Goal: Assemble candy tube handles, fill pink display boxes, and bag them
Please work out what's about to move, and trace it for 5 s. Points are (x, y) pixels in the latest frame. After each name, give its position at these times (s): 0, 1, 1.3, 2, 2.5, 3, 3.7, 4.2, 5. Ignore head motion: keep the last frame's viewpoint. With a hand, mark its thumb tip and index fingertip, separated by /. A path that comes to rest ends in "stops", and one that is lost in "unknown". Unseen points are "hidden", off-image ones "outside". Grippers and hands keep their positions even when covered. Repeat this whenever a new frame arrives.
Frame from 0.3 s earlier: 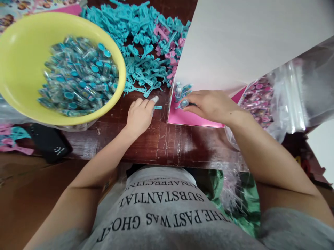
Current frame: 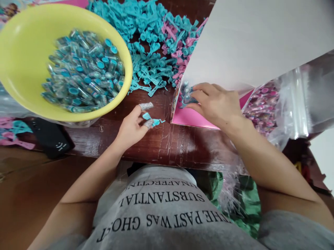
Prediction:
blue plastic handle: (152, 122) (100, 142) (100, 143) (108, 137) (118, 137) (143, 136) (167, 152) (188, 112) hidden
clear candy tube with blue cap: hidden (102, 115) (110, 133) (117, 122) (125, 123) (150, 122) (173, 138) (194, 104) hidden
clear candy tube with blue cap: hidden hidden hidden hidden (137, 126) (158, 135) (176, 153) hidden hidden
left hand: (152, 121)/(151, 106) (108, 138)/(116, 137) (112, 139)/(120, 140) (121, 135)/(123, 132) (130, 138)/(132, 136) (153, 138)/(151, 135) (169, 153)/(173, 141) (182, 124)/(173, 102) (149, 110)/(152, 102)
right hand: (186, 103)/(189, 97) (94, 114)/(87, 109) (112, 138)/(106, 132) unknown

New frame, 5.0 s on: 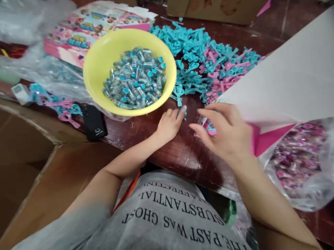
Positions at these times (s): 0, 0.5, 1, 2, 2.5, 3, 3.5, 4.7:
blue plastic handle: (184, 115) (145, 132) (149, 134) (155, 139) (157, 142) (175, 149) (193, 153) (213, 132)
clear candy tube with blue cap: hidden (142, 90) (154, 130) (160, 131) (163, 132) (184, 145) (204, 151) hidden
clear candy tube with blue cap: hidden hidden hidden hidden (171, 142) (189, 154) (205, 159) hidden
left hand: (178, 118)/(182, 112) (143, 139)/(149, 129) (148, 136)/(153, 136) unknown
right hand: (192, 125)/(195, 111) (138, 92)/(137, 90) (153, 133)/(149, 130) (129, 98)/(130, 91) (169, 148)/(166, 142) (186, 161)/(184, 150) (203, 163)/(200, 149) (218, 138)/(219, 137)

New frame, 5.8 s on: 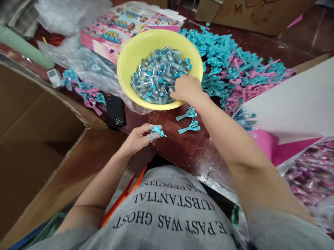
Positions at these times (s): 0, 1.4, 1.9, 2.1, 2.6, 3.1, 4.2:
blue plastic handle: (157, 131) (164, 130) (185, 135) (196, 142) (240, 150) (282, 128) (255, 115)
clear candy tube with blue cap: hidden (167, 120) (192, 127) (204, 136) (255, 147) (305, 128) hidden
clear candy tube with blue cap: hidden hidden (199, 138) (205, 144) (260, 159) (304, 134) hidden
left hand: (162, 135)/(162, 129) (171, 134)/(167, 130) (194, 142)/(189, 137) (202, 146)/(201, 139) (244, 159)/(244, 145) (245, 131)/(237, 124) (246, 125)/(249, 113)
right hand: (168, 90)/(171, 87) (178, 85)/(176, 84) (198, 141)/(195, 137) (210, 140)/(209, 151) (276, 168)/(259, 158) (296, 132)/(290, 129) (266, 118)/(259, 119)

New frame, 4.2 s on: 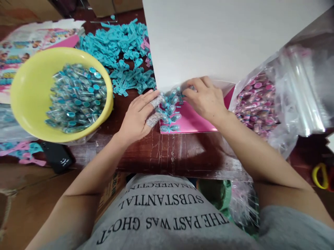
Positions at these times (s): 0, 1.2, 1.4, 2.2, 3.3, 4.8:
blue plastic handle: hidden hidden (140, 129) (97, 156) (101, 150) (143, 150)
clear candy tube with blue cap: hidden hidden hidden (69, 125) (92, 143) (154, 146)
left hand: (159, 116)/(162, 101) (159, 102)/(161, 100) (142, 130)/(139, 122) (82, 160)/(96, 152) (93, 153)/(98, 147) (145, 155)/(146, 149)
right hand: (185, 96)/(184, 97) (196, 97)/(196, 88) (152, 116)/(145, 101) (68, 133)/(70, 129) unknown

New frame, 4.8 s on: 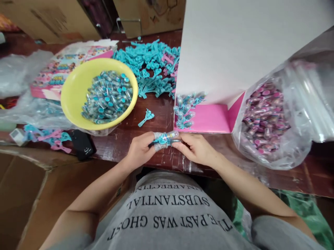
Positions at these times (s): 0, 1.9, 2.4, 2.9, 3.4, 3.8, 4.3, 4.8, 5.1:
blue plastic handle: (161, 140) (196, 105) hidden hidden hidden hidden hidden hidden hidden
blue plastic handle: (147, 117) hidden (140, 140) (136, 140) (135, 143) (131, 141) (123, 143) (129, 143) (142, 139)
clear candy tube with blue cap: hidden hidden hidden hidden (118, 136) (119, 137) (119, 139) (120, 135) (137, 129)
clear candy tube with blue cap: hidden hidden hidden hidden hidden hidden hidden (123, 123) (142, 138)
right hand: (173, 144)/(173, 143) (198, 107)/(200, 103) (113, 101)/(114, 101) (119, 101)/(120, 101) (117, 140)/(117, 137) (114, 139)/(130, 142) (103, 124)/(120, 126) (121, 123)/(120, 121) (141, 141)/(140, 137)

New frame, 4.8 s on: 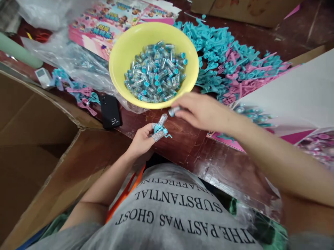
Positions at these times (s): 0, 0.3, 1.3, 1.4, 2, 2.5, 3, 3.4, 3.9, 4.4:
blue plastic handle: (160, 130) (181, 132) (316, 146) (297, 141) (251, 123) hidden hidden hidden hidden hidden
clear candy tube with blue cap: (163, 120) (188, 122) outside (322, 149) hidden hidden hidden hidden hidden hidden
clear candy tube with blue cap: (175, 110) (195, 135) outside (323, 155) hidden hidden hidden hidden hidden hidden
bunch of blue plastic handles: hidden hidden (241, 80) (241, 80) (241, 80) (214, 75) (199, 113) (191, 110) stops
blue plastic handle: hidden hidden hidden hidden hidden hidden hidden hidden (169, 118) (180, 127)
clear candy tube with blue cap: hidden hidden hidden hidden hidden hidden hidden hidden (186, 112) (185, 124)
left hand: (168, 133)/(163, 132) (188, 136)/(185, 133) (284, 150)/(275, 131) (273, 134)/(264, 123) (252, 123)/(248, 120) (221, 82)/(220, 70) (194, 123)/(197, 112) (166, 118)/(173, 107) (161, 123)/(167, 119) (177, 129)/(184, 131)
right hand: (175, 110)/(170, 106) (195, 139)/(190, 133) (316, 158)/(309, 144) (301, 150)/(294, 138) (256, 128)/(254, 124) (261, 130)/(260, 123) (181, 84)/(179, 78) (171, 78)/(167, 73) (188, 113)/(178, 105) (191, 129)/(183, 126)

